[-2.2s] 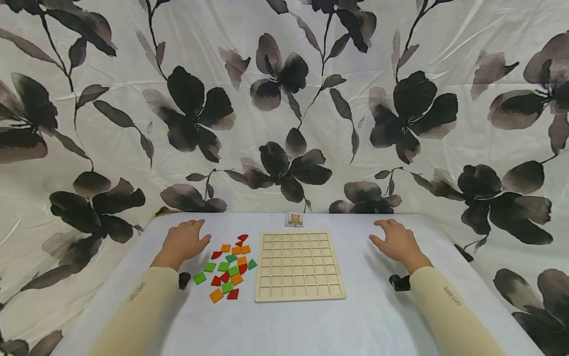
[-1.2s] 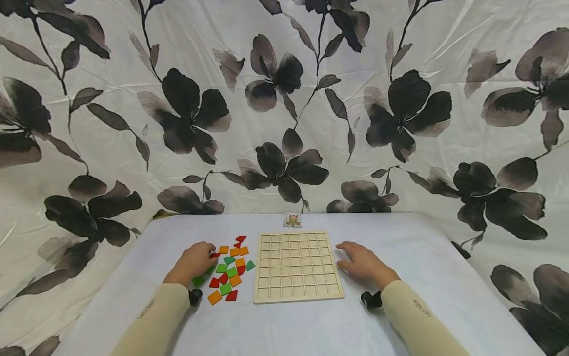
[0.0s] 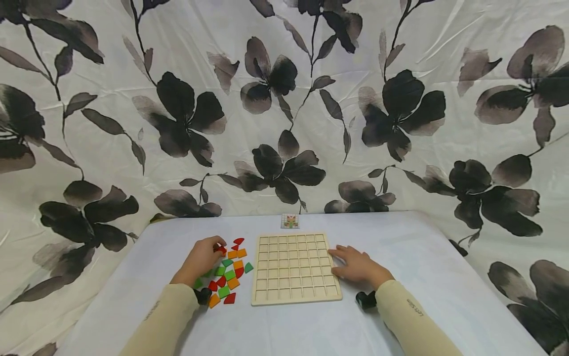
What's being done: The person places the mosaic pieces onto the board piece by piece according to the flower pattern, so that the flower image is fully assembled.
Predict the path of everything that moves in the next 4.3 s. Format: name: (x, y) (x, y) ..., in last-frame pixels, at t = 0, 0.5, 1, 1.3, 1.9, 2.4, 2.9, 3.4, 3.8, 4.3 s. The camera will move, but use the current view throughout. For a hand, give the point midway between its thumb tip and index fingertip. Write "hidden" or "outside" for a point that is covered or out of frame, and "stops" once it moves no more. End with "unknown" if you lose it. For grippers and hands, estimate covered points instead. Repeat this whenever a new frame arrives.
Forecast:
red quarter-circle tile: (222, 249) (249, 245) (270, 244) (281, 244) (297, 243) (304, 247) stops
left hand: (218, 248) (241, 242) (263, 242) (272, 241) (290, 238) (296, 241) (297, 244) (290, 241) (261, 237) (233, 241)

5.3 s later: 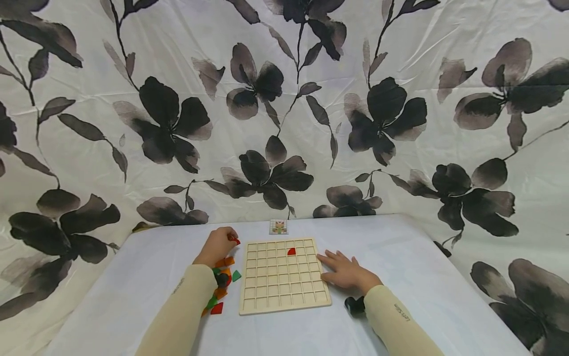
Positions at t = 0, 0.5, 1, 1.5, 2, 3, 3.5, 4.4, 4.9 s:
red quarter-circle tile: (236, 240) (255, 243) (268, 250) stops
red triangle tile: (223, 255) (223, 255) (223, 255) (223, 255) (223, 255) hidden hidden hidden (236, 244)
left hand: (230, 240) (247, 239) (261, 245) (263, 249) (263, 252) (222, 250) (216, 258) (217, 256) (231, 248)

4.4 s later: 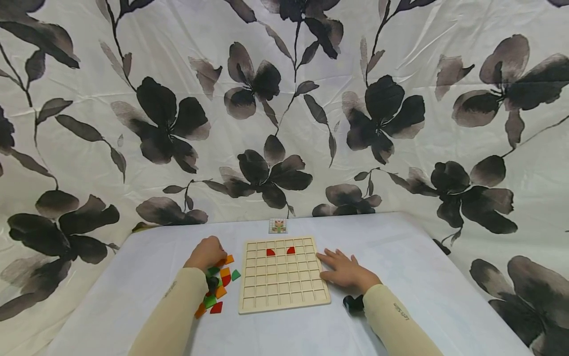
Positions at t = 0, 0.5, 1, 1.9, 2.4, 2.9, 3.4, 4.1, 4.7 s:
red triangle tile: hidden (235, 244) (259, 246) (279, 248) stops
left hand: (217, 256) (230, 247) (254, 248) (273, 251) (274, 250) (274, 249) (269, 248) (237, 247) (222, 257)

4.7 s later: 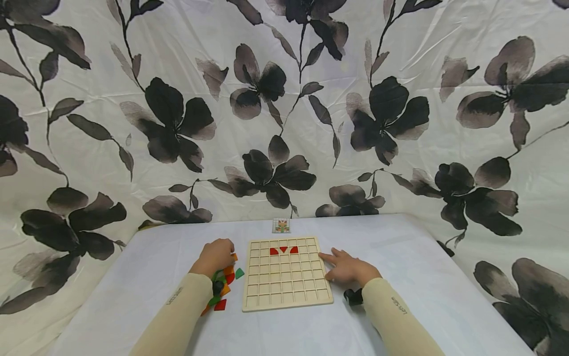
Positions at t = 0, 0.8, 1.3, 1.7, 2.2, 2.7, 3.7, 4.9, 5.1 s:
orange square tile: (234, 257) (237, 255) (254, 254) (266, 256) (279, 255) (285, 256) stops
left hand: (226, 256) (231, 256) (247, 255) (259, 255) (272, 254) (277, 255) (276, 257) (222, 255) (219, 259)

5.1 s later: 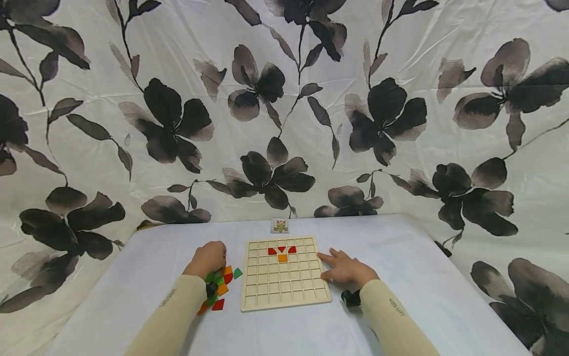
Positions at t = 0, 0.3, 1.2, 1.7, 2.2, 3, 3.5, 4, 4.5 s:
orange square tile: hidden hidden (245, 253) (260, 256) (268, 256) (273, 259) stops
left hand: (218, 260) (216, 260) (241, 253) (256, 257) (263, 256) (267, 256) (265, 258) (243, 252) (213, 253)

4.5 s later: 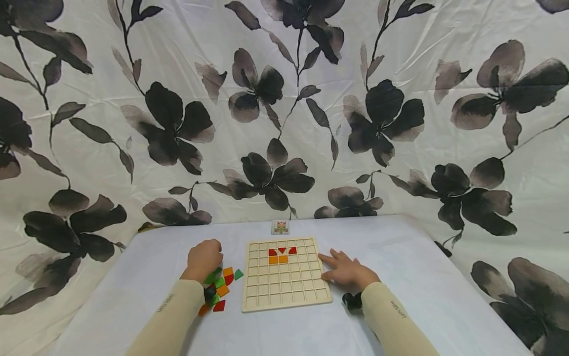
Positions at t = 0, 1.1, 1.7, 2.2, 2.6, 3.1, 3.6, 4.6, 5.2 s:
orange square tile: hidden hidden (231, 251) (251, 252) (266, 254) (280, 255) (281, 259) (284, 268) (287, 261)
left hand: (214, 254) (203, 262) (223, 253) (245, 254) (259, 256) (271, 257) (279, 258) (273, 268) (279, 260)

